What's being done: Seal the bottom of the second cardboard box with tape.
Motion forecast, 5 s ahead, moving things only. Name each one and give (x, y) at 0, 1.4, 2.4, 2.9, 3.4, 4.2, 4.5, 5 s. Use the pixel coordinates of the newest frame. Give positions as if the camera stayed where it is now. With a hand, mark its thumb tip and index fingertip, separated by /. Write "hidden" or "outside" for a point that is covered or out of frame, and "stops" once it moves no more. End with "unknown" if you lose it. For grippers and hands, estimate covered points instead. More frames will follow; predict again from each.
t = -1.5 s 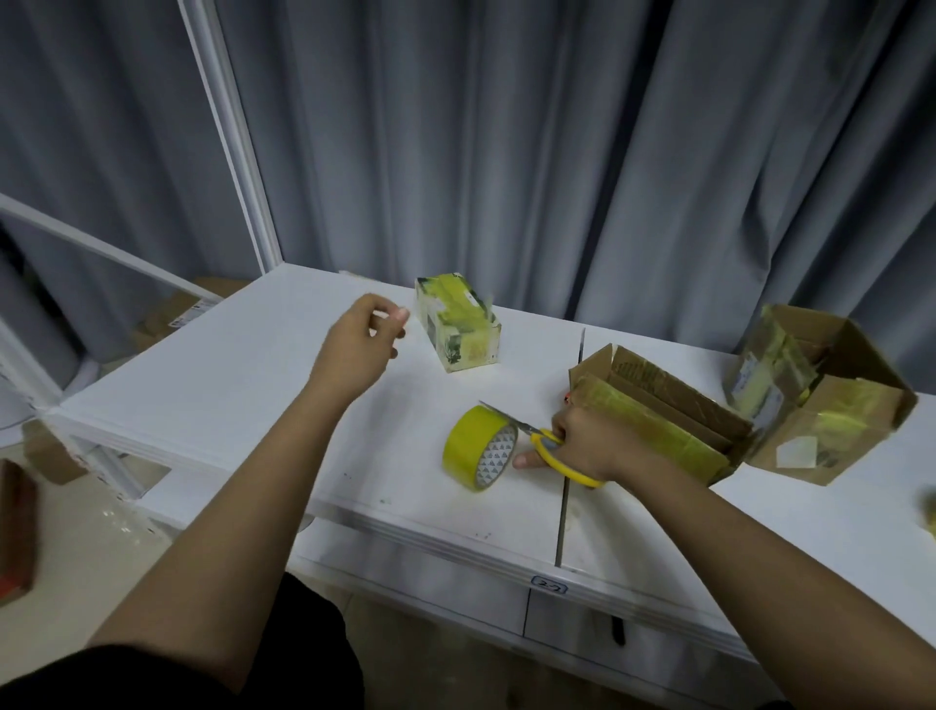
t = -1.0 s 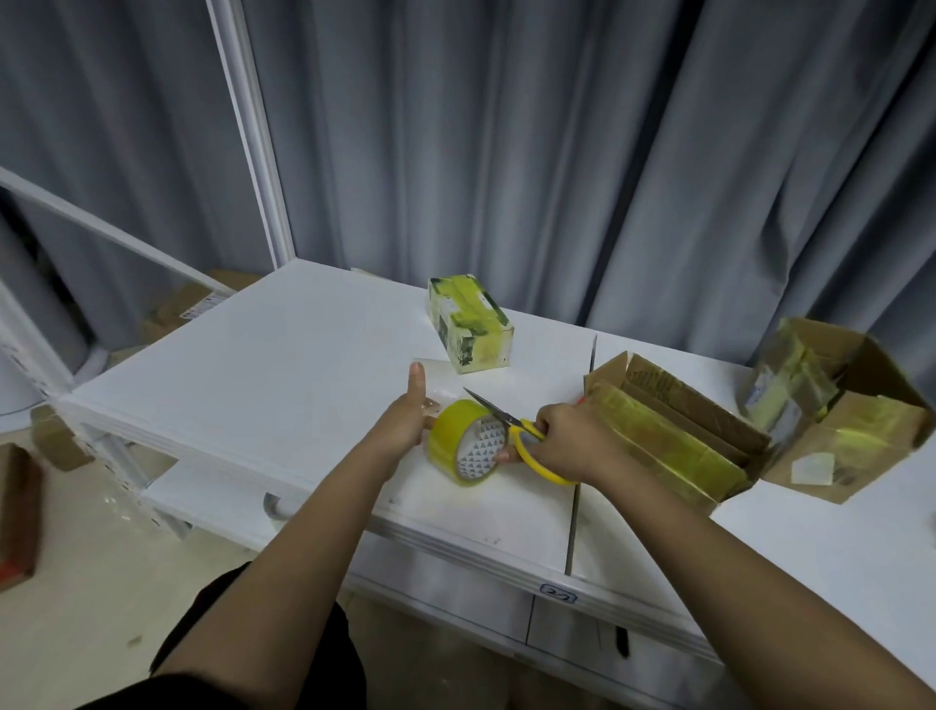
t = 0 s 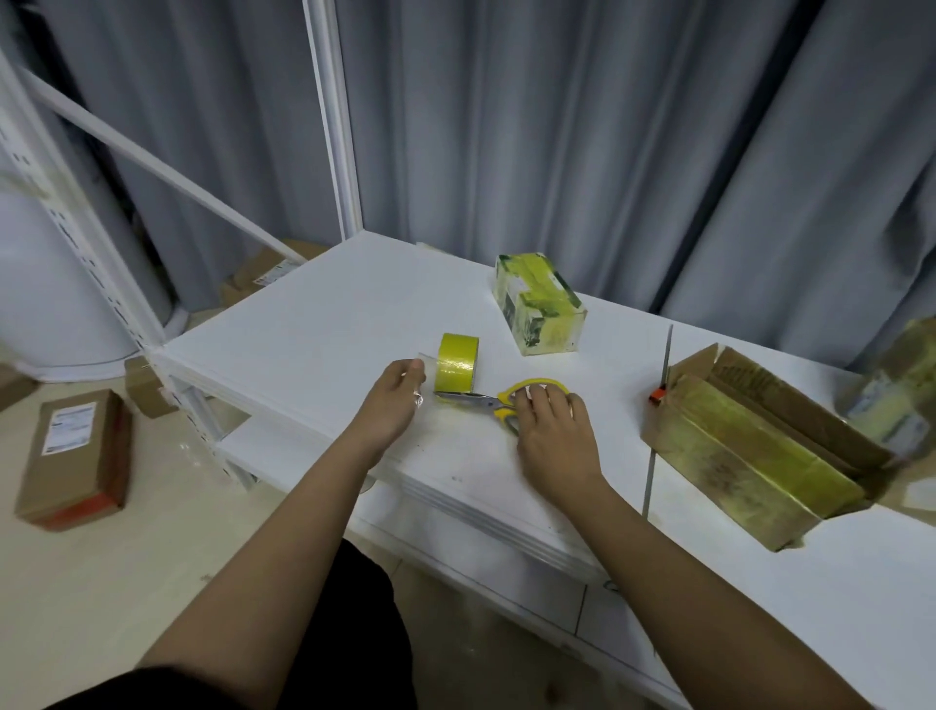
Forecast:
yellow-handled scissors: (500, 403) (571, 447) stops
long open cardboard box: (763, 444) (763, 444) (763, 444) (763, 444) (763, 444) (759, 451) (729, 452) (735, 456)
strip of clear tape: (423, 379) (540, 413) (770, 428) (806, 452) (783, 523) (822, 430) (812, 435) (823, 445)
left hand: (418, 359)/(426, 369) (531, 393)/(526, 380) (785, 385)/(758, 363) (796, 407)/(770, 386) (723, 547)/(692, 504) (773, 437)/(765, 447) (764, 448)/(754, 456) (765, 477)/(811, 473)
right hand: (531, 425)/(534, 406) (585, 445)/(575, 430) (765, 487)/(718, 486) (811, 489)/(805, 490) (827, 529)/(838, 506) (874, 436)/(860, 373) (869, 440)/(828, 385) (853, 455)/(818, 397)

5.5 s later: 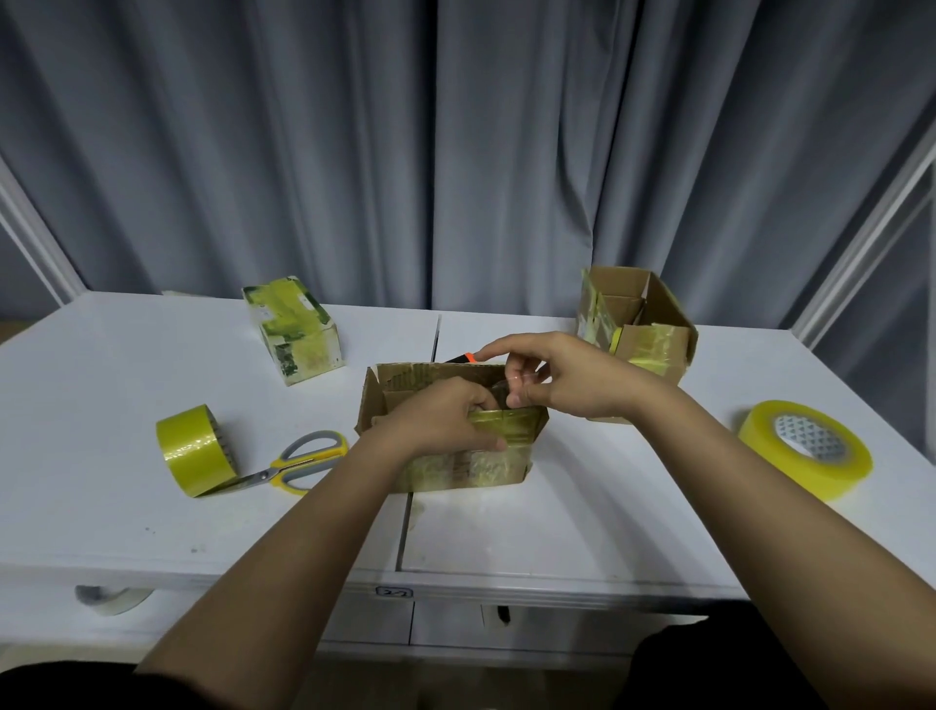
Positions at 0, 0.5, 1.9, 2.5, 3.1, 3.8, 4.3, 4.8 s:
long open cardboard box: (452, 427) (452, 426) (450, 426) (439, 432) stops
strip of clear tape: (497, 395) (497, 393) (503, 403) (498, 413) (494, 427) (490, 426) (488, 430) (483, 428)
left hand: (510, 444)/(497, 429) (516, 430)/(500, 424) (506, 410)/(493, 430) (496, 415)/(486, 431) (484, 417)/(479, 364) (478, 423)/(462, 400) (477, 423)/(453, 400) (479, 420)/(451, 396)
right hand: (512, 395)/(473, 359) (514, 385)/(473, 355) (520, 443)/(501, 433) (499, 430)/(511, 381) (493, 439)/(512, 445) (490, 438)/(513, 446) (508, 430)/(512, 407) (505, 437)/(488, 406)

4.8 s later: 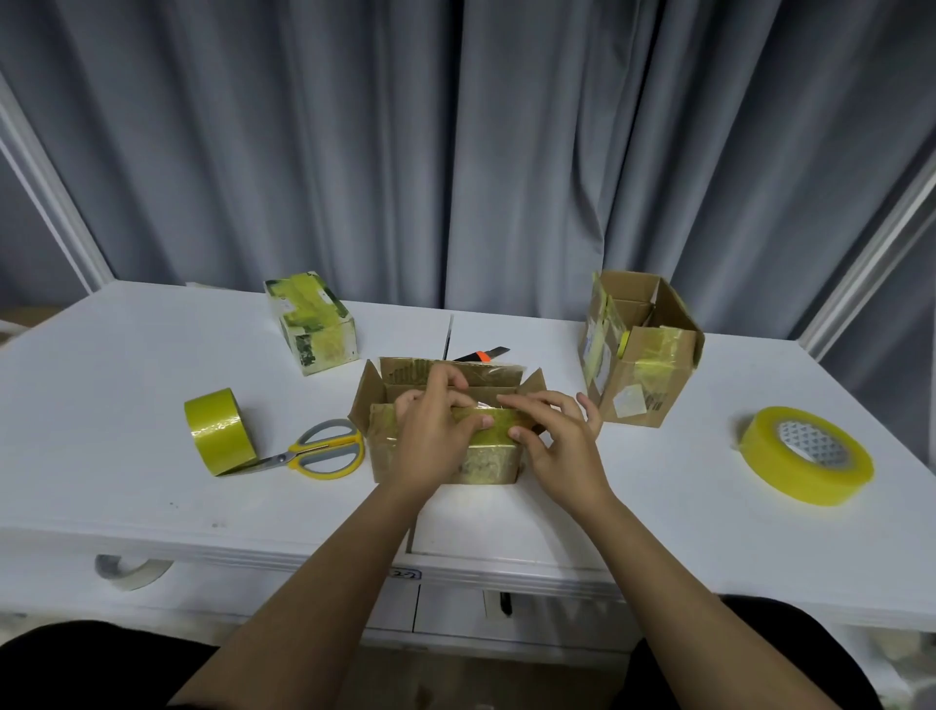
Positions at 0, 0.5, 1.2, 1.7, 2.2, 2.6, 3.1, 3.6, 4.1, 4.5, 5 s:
yellow-handled scissors: (297, 455) (297, 455) (297, 455) (297, 455) (297, 455) (297, 455) (297, 455) (297, 455) (297, 455) (297, 455) (272, 457)
long open cardboard box: (448, 422) (446, 422) (447, 422) (445, 424) (451, 418) (477, 406) (456, 405) (465, 396) (471, 391) (480, 391) (480, 391)
left hand: (491, 411)/(465, 387) (490, 417)/(490, 405) (489, 408)/(484, 398) (497, 416)/(485, 412) (482, 424)/(480, 426) (474, 420)/(500, 416) (418, 369)/(459, 331) (444, 399)/(454, 373) (494, 390)/(502, 363) (267, 439)/(274, 395) (212, 434)/(236, 407)
right hand: (515, 428)/(499, 398) (515, 426)/(500, 395) (505, 426)/(493, 419) (501, 434)/(509, 444) (505, 433)/(507, 433) (533, 425)/(501, 438) (490, 393)/(483, 374) (521, 395)/(510, 392) (527, 406)/(514, 379) (366, 460)/(342, 450) (299, 459)/(314, 445)

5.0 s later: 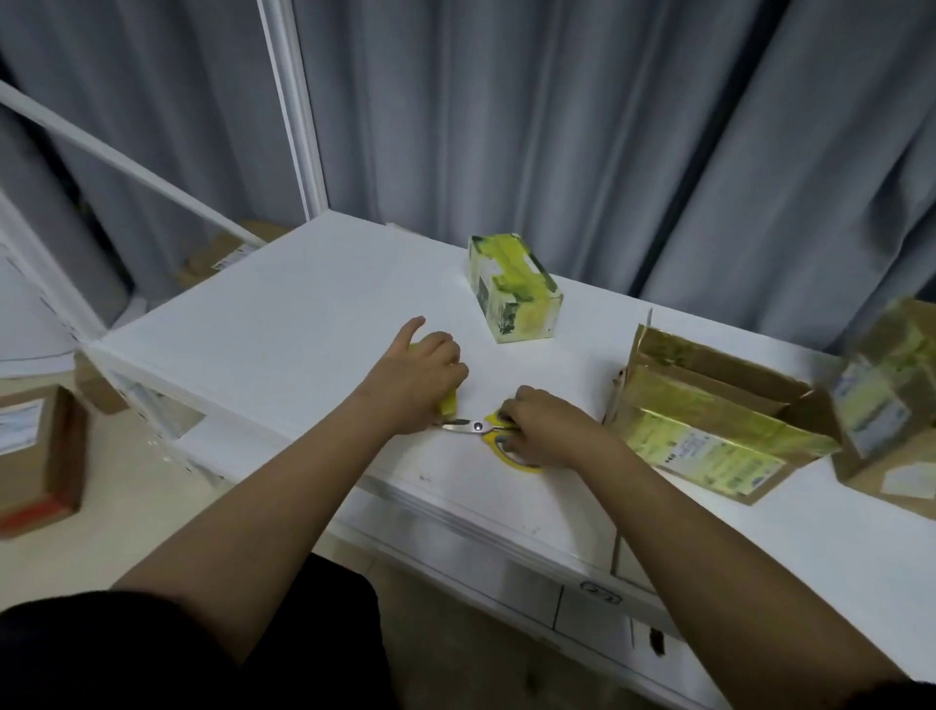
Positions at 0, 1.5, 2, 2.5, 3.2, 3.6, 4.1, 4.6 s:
small yellow tape roll: (443, 398) (491, 403) (561, 430) (542, 434) (478, 420) (454, 378) (483, 369) (483, 369)
yellow-handled scissors: (491, 430) (550, 469) stops
left hand: (433, 390)/(454, 367) (513, 412)/(497, 406) (594, 479)/(561, 449) (579, 455)/(554, 431) (498, 416)/(475, 412) (465, 393)/(455, 364) (489, 409)/(491, 394) (483, 441)/(480, 449)
right hand: (502, 435)/(513, 423) (534, 389)/(536, 354) (594, 380)/(585, 387) (607, 358)/(586, 365) (602, 325)/(609, 333) (578, 405)/(576, 413) (534, 441)/(513, 425) (533, 470)/(483, 444)

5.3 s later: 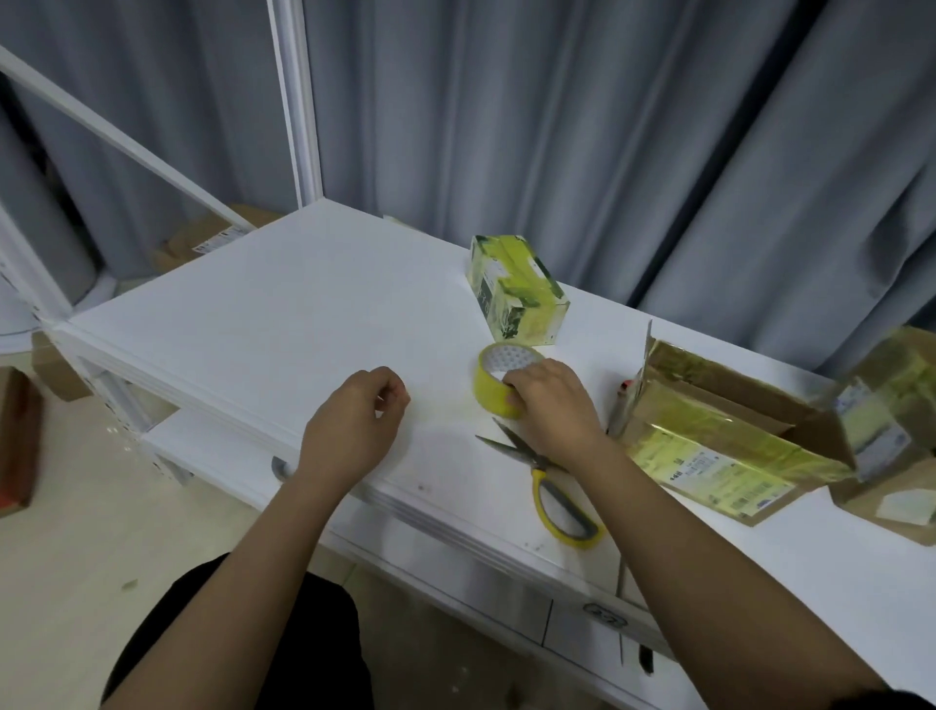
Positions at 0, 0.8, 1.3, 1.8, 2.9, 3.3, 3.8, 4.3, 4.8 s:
small yellow tape roll: (507, 379) (546, 390) stops
yellow-handled scissors: (543, 477) (542, 472) (547, 467) (567, 396) (528, 398) (535, 407) (537, 411) (546, 417) (584, 454)
strip of clear tape: hidden hidden hidden hidden hidden hidden (446, 402) (459, 383) (648, 454)
left hand: (402, 390)/(405, 402) (408, 386)/(414, 394) (409, 403)/(411, 411) (417, 390)/(418, 397) (409, 389)/(415, 399) (410, 385)/(416, 396) (385, 389)/(398, 394) (443, 375)/(446, 386) (618, 406)/(629, 427)
right hand: (516, 388)/(505, 378) (550, 456)/(555, 450) (546, 476)/(573, 465) (567, 409)/(576, 354) (558, 372)/(546, 378) (542, 392)/(548, 387) (558, 389)/(566, 396) (570, 424)/(572, 423) (648, 470)/(676, 415)

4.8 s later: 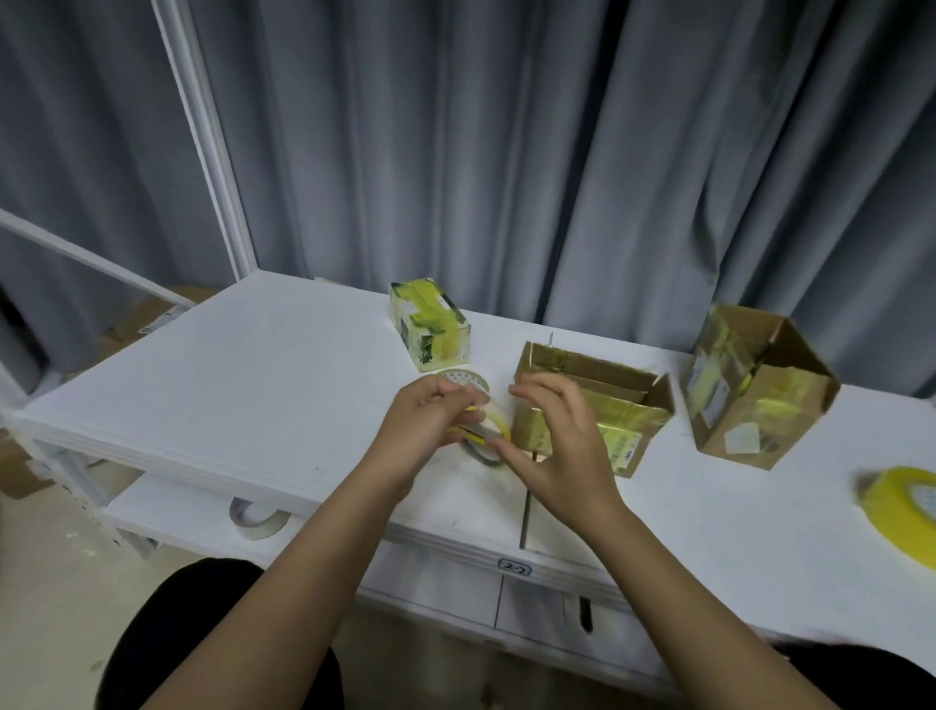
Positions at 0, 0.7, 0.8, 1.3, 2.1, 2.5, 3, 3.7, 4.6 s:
long open cardboard box: (594, 408) (594, 408) (594, 408) (589, 407) (584, 413) (587, 413) (582, 412) stops
strip of clear tape: (493, 419) (624, 439) (634, 418) (632, 389) (636, 391) (638, 393) (637, 392) (626, 399) (626, 399)
left hand: (470, 389)/(474, 401) (575, 437)/(580, 435) (588, 423)/(587, 404) (608, 413)/(615, 357) (642, 419)/(625, 380) (629, 400)/(630, 385) (634, 402)/(628, 381) (617, 406)/(610, 410) (630, 403)/(618, 413)
right hand: (492, 429)/(509, 388) (675, 444)/(680, 446) (678, 428)/(683, 429) (655, 387)/(663, 387) (671, 363)/(678, 337) (650, 431)/(638, 416) (662, 426)/(667, 402) (629, 418)/(635, 417) (642, 429)/(636, 416)

